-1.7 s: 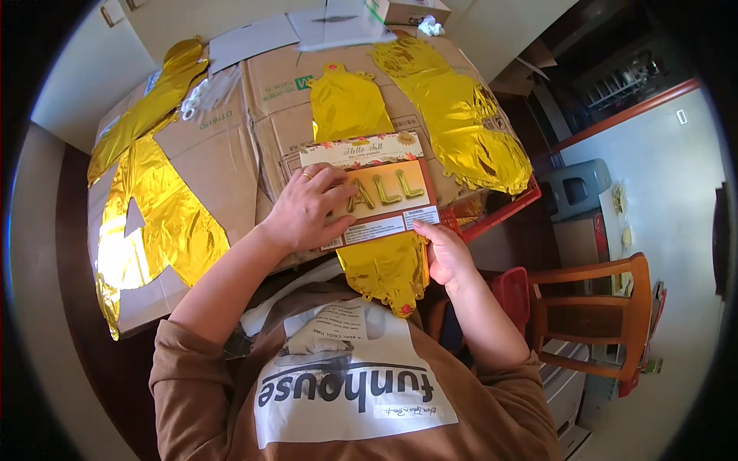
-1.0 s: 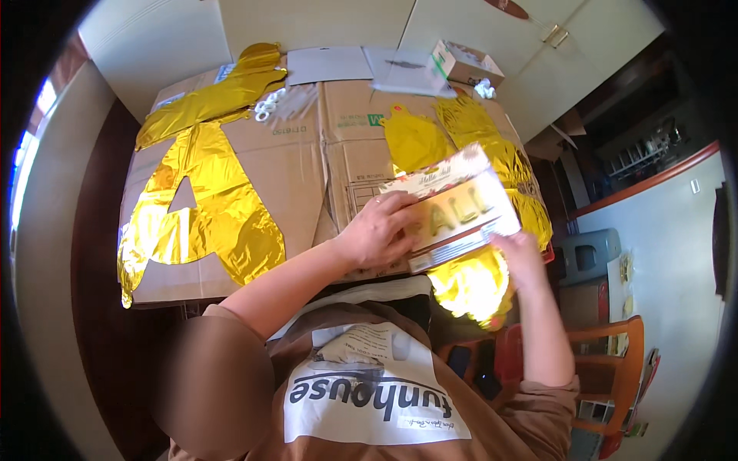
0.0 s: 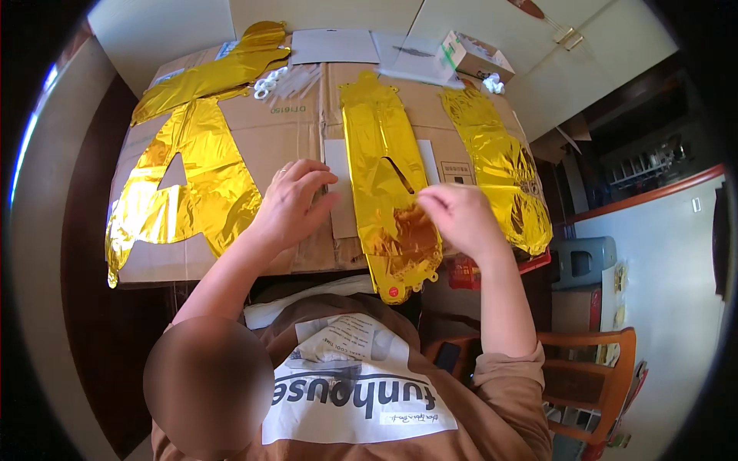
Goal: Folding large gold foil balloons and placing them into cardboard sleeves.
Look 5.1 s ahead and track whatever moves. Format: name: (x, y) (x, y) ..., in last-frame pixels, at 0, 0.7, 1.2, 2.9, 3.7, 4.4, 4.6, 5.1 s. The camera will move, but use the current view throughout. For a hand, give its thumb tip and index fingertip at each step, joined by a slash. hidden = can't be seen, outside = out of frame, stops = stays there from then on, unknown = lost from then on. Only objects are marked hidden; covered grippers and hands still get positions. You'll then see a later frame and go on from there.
gold foil letter balloon: (385, 184) (387, 204) (394, 204) (401, 140) (397, 161) (396, 146) (394, 170) (401, 152)
printed cardboard card with gray back: (341, 188) (459, 171) stops
left hand: (331, 197)/(330, 179) (351, 240)/(354, 212) (360, 264)/(365, 224) (349, 192)/(363, 182) (360, 218)/(367, 200) (415, 185)/(426, 179) (408, 146)/(422, 135) (406, 199)/(404, 159)
right hand: (422, 200)/(424, 195) (422, 236)/(424, 210) (426, 261)/(429, 224) (448, 199)/(443, 186) (366, 264)/(369, 219) (364, 269)/(366, 221) (364, 270)/(368, 222) (369, 268)/(374, 231)

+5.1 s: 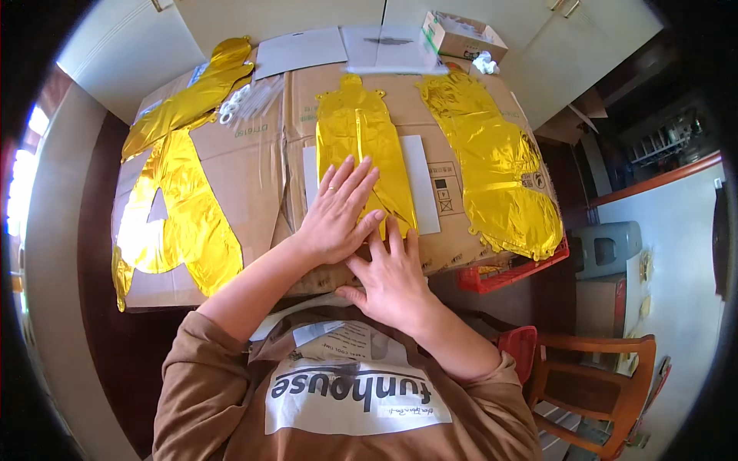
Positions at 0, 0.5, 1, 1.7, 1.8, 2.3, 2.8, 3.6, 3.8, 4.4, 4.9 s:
gold foil letter balloon: (367, 159) (365, 161) (364, 162) (366, 164) (368, 160) (383, 186) (356, 264) (348, 344) (351, 353) (348, 362) (359, 279)
printed cardboard card with gray back: (420, 186) (418, 186) (457, 109) (389, 266) (391, 246) (387, 278) (347, 315) (333, 390) (336, 393) (334, 393) (349, 311)
left hand: (377, 212)/(372, 167) (387, 222)/(375, 169) (385, 223)/(374, 171) (379, 214)/(375, 168) (382, 219)/(379, 172) (382, 240)/(387, 195) (317, 272)/(309, 222) (308, 340)/(308, 305) (310, 342)/(313, 322) (309, 337)/(309, 332) (314, 247)/(317, 250)
right hand: (344, 288)/(347, 248) (420, 165)/(427, 169) (501, 112)/(502, 113) (440, 232)/(445, 237) (435, 200)/(437, 206) (417, 237)/(425, 218) (403, 317)/(412, 284) (406, 346)/(413, 325) (409, 348)/(420, 294) (400, 346)/(395, 338) (402, 244)/(401, 228)

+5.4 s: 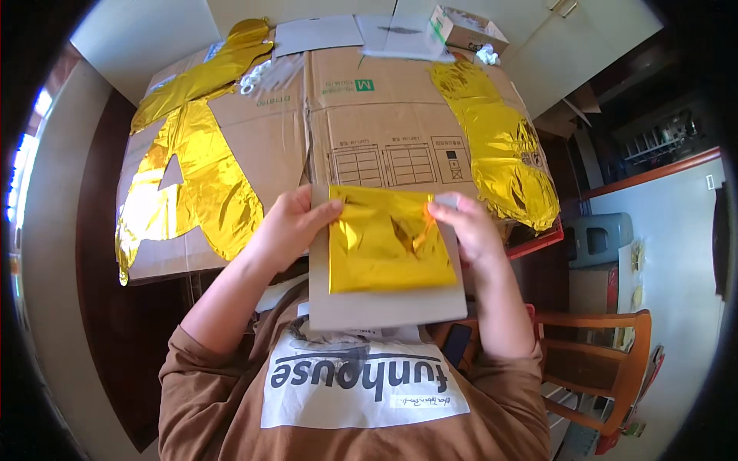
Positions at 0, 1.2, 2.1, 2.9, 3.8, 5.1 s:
gold foil letter balloon: (387, 240) (385, 178) (391, 191) (385, 187) (393, 195) (394, 191)
printed cardboard card with gray back: (386, 265) (384, 226) (379, 235) (386, 204) (377, 238) (373, 237)
left hand: (340, 206)/(344, 208) (366, 190)/(357, 139) (372, 200)/(367, 146) (413, 229)/(411, 176) unknown
right hand: (429, 205)/(425, 201) (406, 191)/(423, 149) (409, 253)/(421, 217) (420, 259)/(431, 222) (433, 238)/(427, 247) (386, 270)/(403, 224)

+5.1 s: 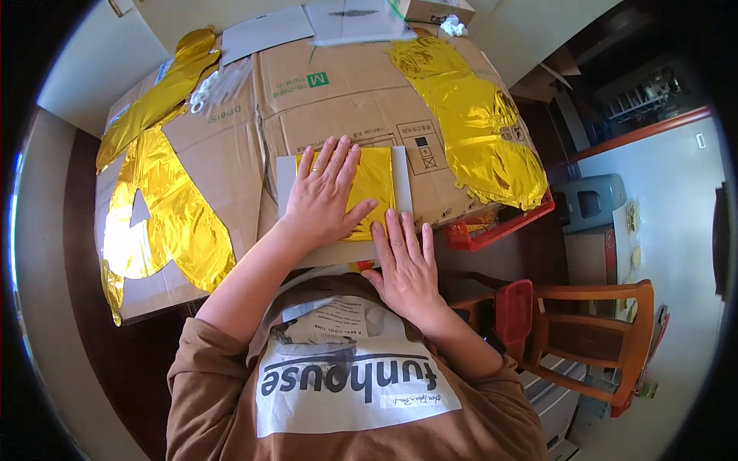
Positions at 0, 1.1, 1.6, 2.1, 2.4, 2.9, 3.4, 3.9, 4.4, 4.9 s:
gold foil letter balloon: (362, 191) (356, 195) (353, 196) (345, 198) (351, 197) (362, 211) (351, 236) (348, 239) (347, 243) (345, 237)
printed cardboard card with gray back: (346, 244) (346, 213) (346, 213) (346, 213) (346, 213) (353, 227) (350, 247) (348, 250) stops
left hand: (369, 202)/(352, 147) (374, 225)/(356, 169) (361, 242)/(341, 181) (326, 212)/(292, 159) (358, 245)/(342, 192) (362, 260)/(351, 206) (369, 187)/(368, 163) (380, 192)/(376, 197) (393, 181)/(376, 199) (376, 186)/(371, 195)
right hand: (366, 274)/(377, 225) (376, 277)/(378, 226) (377, 277)/(379, 224) (374, 276)/(378, 223) (377, 271)/(382, 224) (400, 243)/(415, 234) (400, 263)/(401, 258) (405, 268)/(405, 251) (402, 269)/(401, 252) (404, 260)/(401, 248)

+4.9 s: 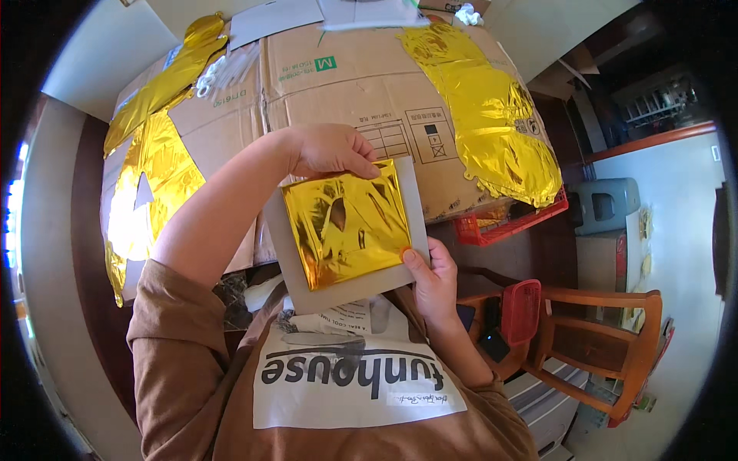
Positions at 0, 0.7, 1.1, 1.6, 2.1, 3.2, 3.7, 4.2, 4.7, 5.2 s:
gold foil letter balloon: (347, 225) (346, 218) (345, 216) (341, 208) (349, 190) (354, 172) (353, 174) (340, 176) stops
printed cardboard card with gray back: (346, 236) (344, 231) (343, 229) (340, 219) (349, 205) (350, 226) (350, 228) stops
left hand: (381, 173)/(375, 183) (380, 159)/(376, 171) (376, 163)/(365, 174) (374, 155)/(360, 164) (313, 147)/(305, 158) (338, 180)/(329, 137) (352, 189)/(338, 145) (327, 184)/(309, 139) (311, 259)/(296, 173) (307, 255)/(294, 168)
right hand: (407, 252)/(406, 239) (403, 243)/(403, 232) (406, 243)/(411, 234) (385, 153)/(377, 149) (385, 140)/(386, 138) (382, 126)/(383, 124) (388, 133)/(404, 101) unknown

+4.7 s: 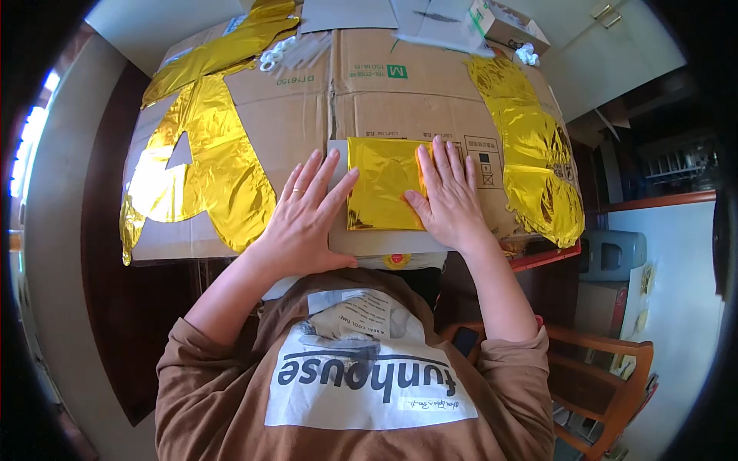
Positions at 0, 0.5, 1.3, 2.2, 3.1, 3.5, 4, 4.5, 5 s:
printed cardboard card with gray back: (390, 239) (390, 239) (390, 239) (390, 239) (395, 231) (481, 195) (476, 73) (422, 134) (419, 138)
left hand: (349, 257)/(357, 170) (346, 252)/(355, 164) (387, 202)/(380, 145) (390, 224)/(373, 143) (410, 199)/(383, 139) unknown

